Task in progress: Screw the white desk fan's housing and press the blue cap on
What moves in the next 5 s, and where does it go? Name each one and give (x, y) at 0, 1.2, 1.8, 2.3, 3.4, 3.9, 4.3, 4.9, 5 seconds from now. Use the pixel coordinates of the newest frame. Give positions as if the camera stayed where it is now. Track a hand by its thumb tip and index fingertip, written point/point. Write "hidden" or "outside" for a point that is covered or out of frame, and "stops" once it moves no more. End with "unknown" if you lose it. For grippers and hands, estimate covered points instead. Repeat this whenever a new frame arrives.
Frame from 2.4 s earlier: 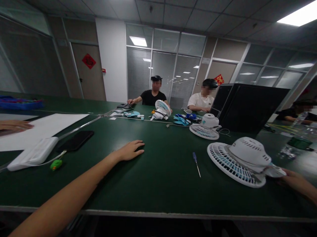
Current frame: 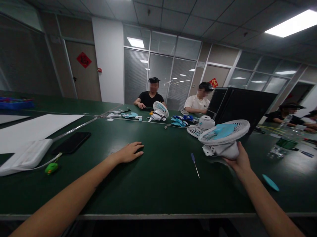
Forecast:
white desk fan: (223, 139) (167, 150) (161, 158) (159, 159) (162, 157) (164, 153) stops
left hand: (143, 152)/(144, 146) (140, 141)/(140, 137) (156, 155)/(157, 140) (149, 146)/(153, 144) (161, 152)/(155, 132) (162, 149)/(156, 131) stops
right hand: (235, 139)/(232, 141) (172, 141)/(178, 125) (167, 147)/(163, 129) (180, 149)/(178, 138) (226, 166)/(223, 160) (223, 164)/(218, 161) (219, 159)/(217, 158) (166, 131)/(164, 126) (165, 131)/(162, 126)

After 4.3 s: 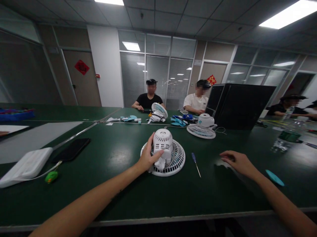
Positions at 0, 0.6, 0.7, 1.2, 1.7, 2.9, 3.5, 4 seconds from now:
blue-handled screwdriver: (196, 163) (196, 163) (196, 163) (196, 163) (196, 163) (180, 117) (177, 117) (175, 117)
left hand: (163, 150)/(155, 133) (163, 150)/(156, 133) (163, 150)/(155, 133) (163, 151)/(155, 133) (165, 151)/(156, 134) (167, 139)/(166, 136) stops
right hand: (221, 157)/(219, 157) (164, 132)/(161, 127) (163, 133)/(160, 127) (164, 135)/(161, 130) (184, 141)/(187, 145) (178, 111)/(177, 113) (176, 113)/(176, 114) (173, 115)/(173, 115)

